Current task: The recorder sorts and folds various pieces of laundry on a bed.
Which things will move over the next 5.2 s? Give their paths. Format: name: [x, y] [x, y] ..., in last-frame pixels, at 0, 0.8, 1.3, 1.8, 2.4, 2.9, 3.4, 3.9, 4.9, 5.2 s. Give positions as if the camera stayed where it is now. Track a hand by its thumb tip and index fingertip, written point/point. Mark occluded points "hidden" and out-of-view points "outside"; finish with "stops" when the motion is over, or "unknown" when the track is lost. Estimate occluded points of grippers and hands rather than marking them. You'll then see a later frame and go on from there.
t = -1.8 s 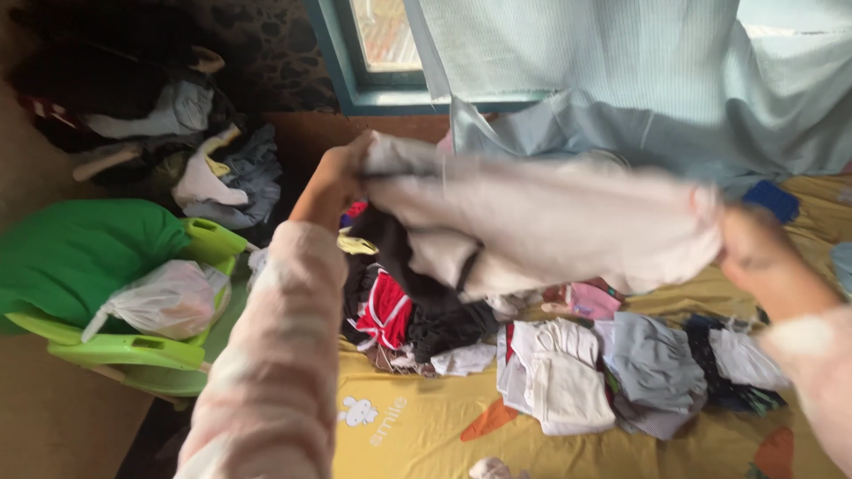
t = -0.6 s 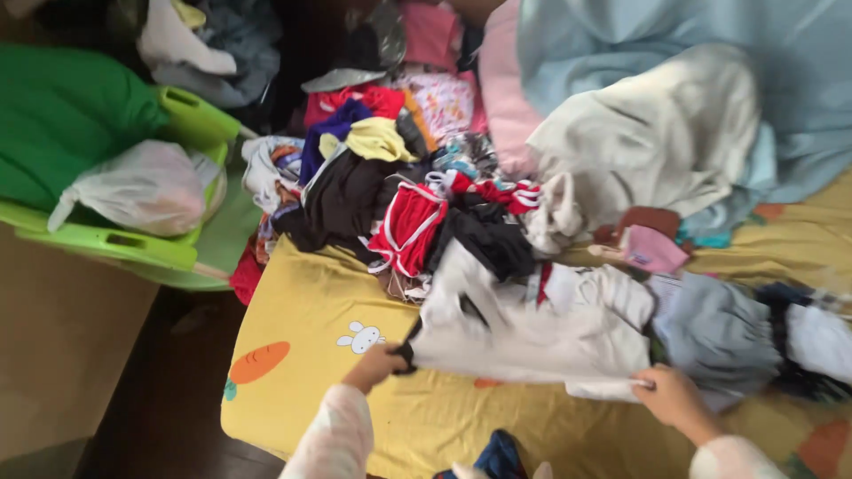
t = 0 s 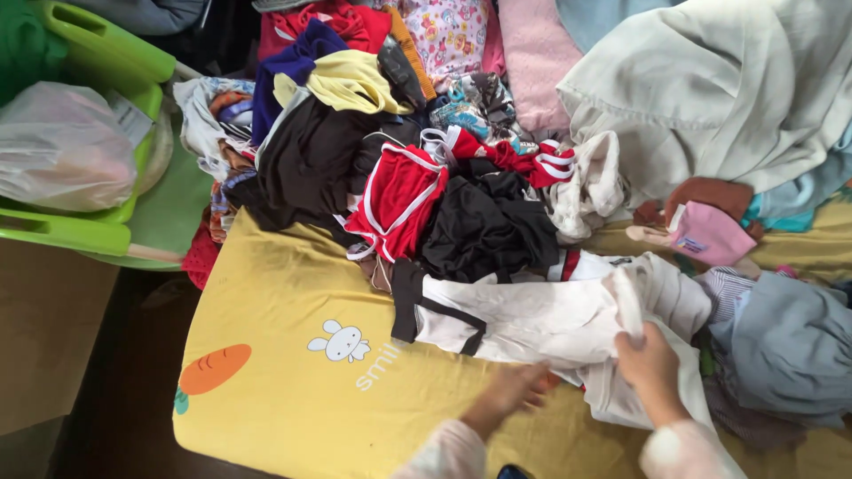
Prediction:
white top with black trim: [522, 317] [749, 389] [645, 367] [800, 316] [643, 338] [633, 334] [664, 342] stops
black shorts with grey striped panels: [487, 233] [487, 233] [487, 233] [487, 233] [487, 233] [488, 244] [625, 307] outside outside outside
left hand: [538, 357]/[540, 374] [744, 466]/[746, 460] [678, 408]/[669, 411] [765, 330]/[785, 334] [620, 415]/[600, 421] [463, 299]/[460, 277] [578, 301]/[606, 218] unknown
right hand: [615, 336]/[632, 334] [750, 384]/[709, 385] [706, 402]/[698, 407] outside [624, 384]/[643, 347] [603, 357]/[632, 326] [600, 331]/[650, 281] unknown

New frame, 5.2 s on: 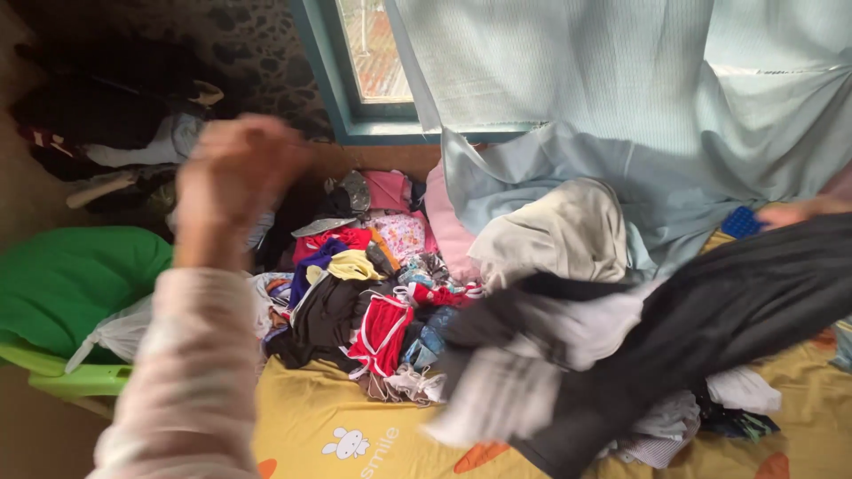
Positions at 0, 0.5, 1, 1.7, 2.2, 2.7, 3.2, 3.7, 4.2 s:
black shorts with grey striped panels: [626, 353] [653, 358] [638, 342] [607, 301] [551, 249] [511, 359] [422, 353] [432, 417] [379, 432]
left hand: [266, 130]/[275, 141] [626, 283]/[645, 249] [563, 335]/[537, 314] [396, 223]/[401, 227] [404, 180]/[420, 161] [471, 233]/[475, 180] [402, 437]/[407, 398] [404, 427]/[361, 432] [336, 418]/[328, 418]
right hand: [746, 269]/[730, 272] [660, 242]/[661, 247] [809, 231]/[812, 243] [782, 285]/[801, 264] [712, 190]/[700, 187] [519, 277]/[516, 222] [497, 426]/[486, 389] [460, 413]/[475, 374] [430, 458]/[437, 420]

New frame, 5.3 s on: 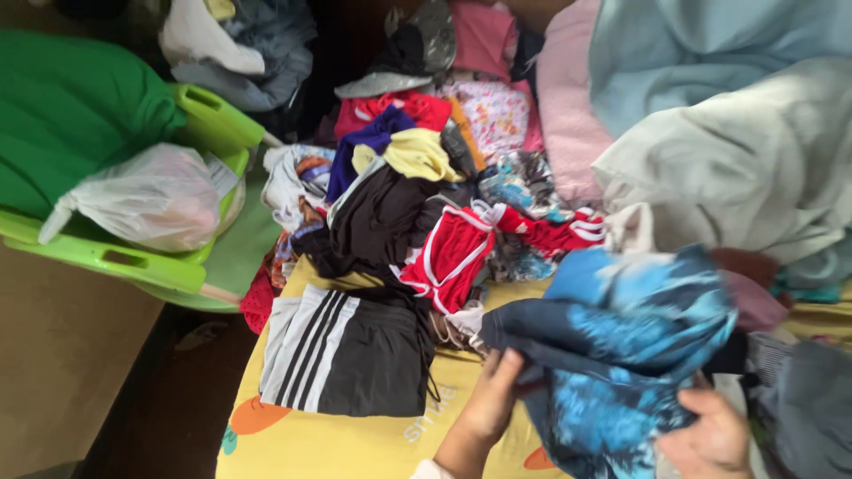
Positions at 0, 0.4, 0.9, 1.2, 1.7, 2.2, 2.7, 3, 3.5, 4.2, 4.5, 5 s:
navy and blue gradient shorts: [619, 353] [568, 351] outside outside outside outside hidden outside hidden [364, 393] [359, 386] [359, 405]
white and teal floral shorts: [519, 186] [519, 186] [519, 186] [519, 186] [519, 186] [519, 186] [519, 186] [519, 186] [519, 186] [519, 186] [519, 186] [573, 255]
red patterned garment with white trim: [549, 232] [549, 232] [549, 232] [549, 232] [549, 232] [549, 232] [549, 232] [549, 232] [549, 232] [549, 232] [549, 232] [582, 194]
left hand: [526, 367]/[521, 336] [523, 322]/[582, 321] outside unknown
right hand: [683, 391]/[659, 339] [603, 377]/[612, 321] outside outside outside outside unknown

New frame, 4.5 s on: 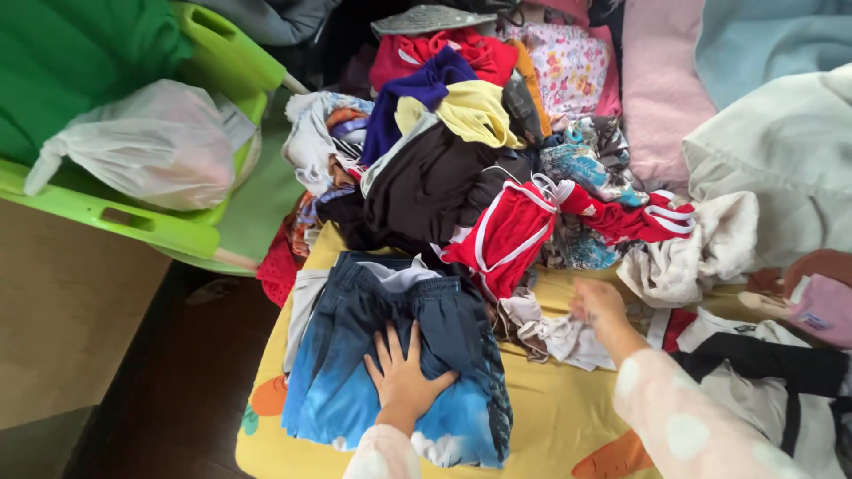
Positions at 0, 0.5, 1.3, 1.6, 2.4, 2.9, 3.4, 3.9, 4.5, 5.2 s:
navy and blue gradient shorts: [397, 362] [309, 379] stops
white and teal floral shorts: [586, 166] [674, 231] hidden hidden hidden hidden outside [366, 368] [394, 305] hidden
white lace shorts: [692, 250] [692, 250] [692, 250] [692, 250] [692, 250] [692, 250] [692, 250] [692, 250] [674, 246] outside
red patterned garment with white trim: [628, 217] [676, 157] hidden hidden hidden hidden [631, 188] stops
left hand: [456, 378]/[413, 323] [448, 365]/[410, 317] [556, 352]/[564, 316] [554, 341]/[570, 282] unknown
right hand: [576, 283]/[578, 284] [765, 245]/[748, 231] unknown

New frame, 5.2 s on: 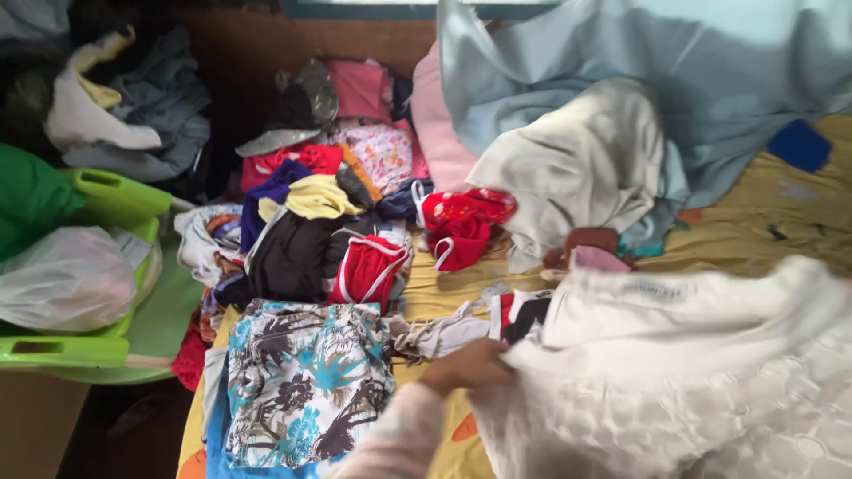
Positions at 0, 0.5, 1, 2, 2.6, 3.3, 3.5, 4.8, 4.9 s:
white lace shorts: [679, 379] [663, 279] [828, 375] [653, 301] [552, 246] [530, 252] [589, 239] [708, 287] [687, 288]
left hand: [508, 375]/[508, 356] [456, 258]/[484, 198] [667, 335]/[662, 290] [602, 140]/[667, 115] [455, 109]/[491, 76] [405, 158]/[414, 144] [356, 154]/[345, 150] [436, 78]/[451, 65] [427, 93]/[439, 80]

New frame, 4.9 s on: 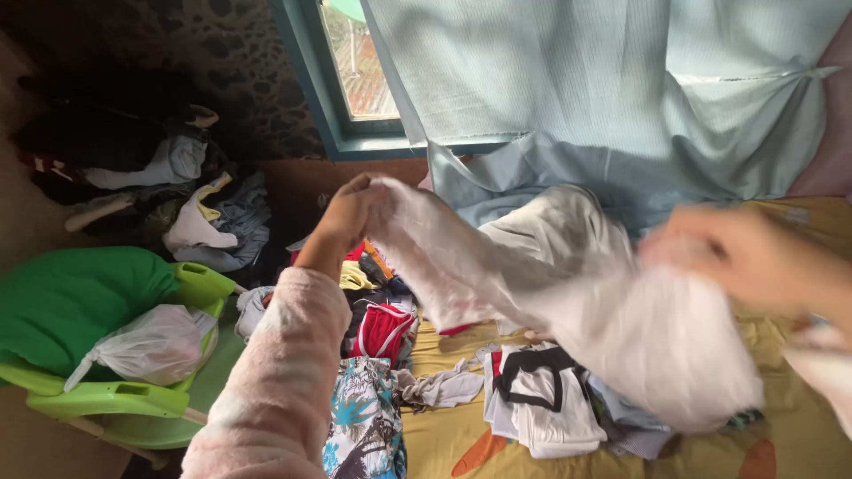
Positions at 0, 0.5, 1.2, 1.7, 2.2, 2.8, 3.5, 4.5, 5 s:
white lace shorts: [559, 299] [518, 274] [558, 317] [519, 315] [536, 291] [613, 351] [552, 383] [543, 366] [555, 385]
small white garment: [450, 389] [450, 389] [450, 389] [450, 389] [450, 389] [450, 389] [450, 389] [458, 372] [476, 338]
left hand: [381, 187]/[390, 180] [412, 183]/[438, 168] [387, 242]/[394, 251] [436, 226]/[441, 235] [546, 252]/[557, 211] [493, 314]/[494, 305] [483, 411]/[483, 395] [453, 371]/[456, 366] [490, 282]/[498, 272]
right hand: [668, 258]/[651, 250] [628, 280]/[636, 273] [663, 292]/[699, 286] [598, 234]/[593, 250] [557, 285]/[549, 247] [591, 303]/[612, 304] [555, 373]/[573, 385] [512, 380]/[518, 351] [498, 328]/[484, 304]

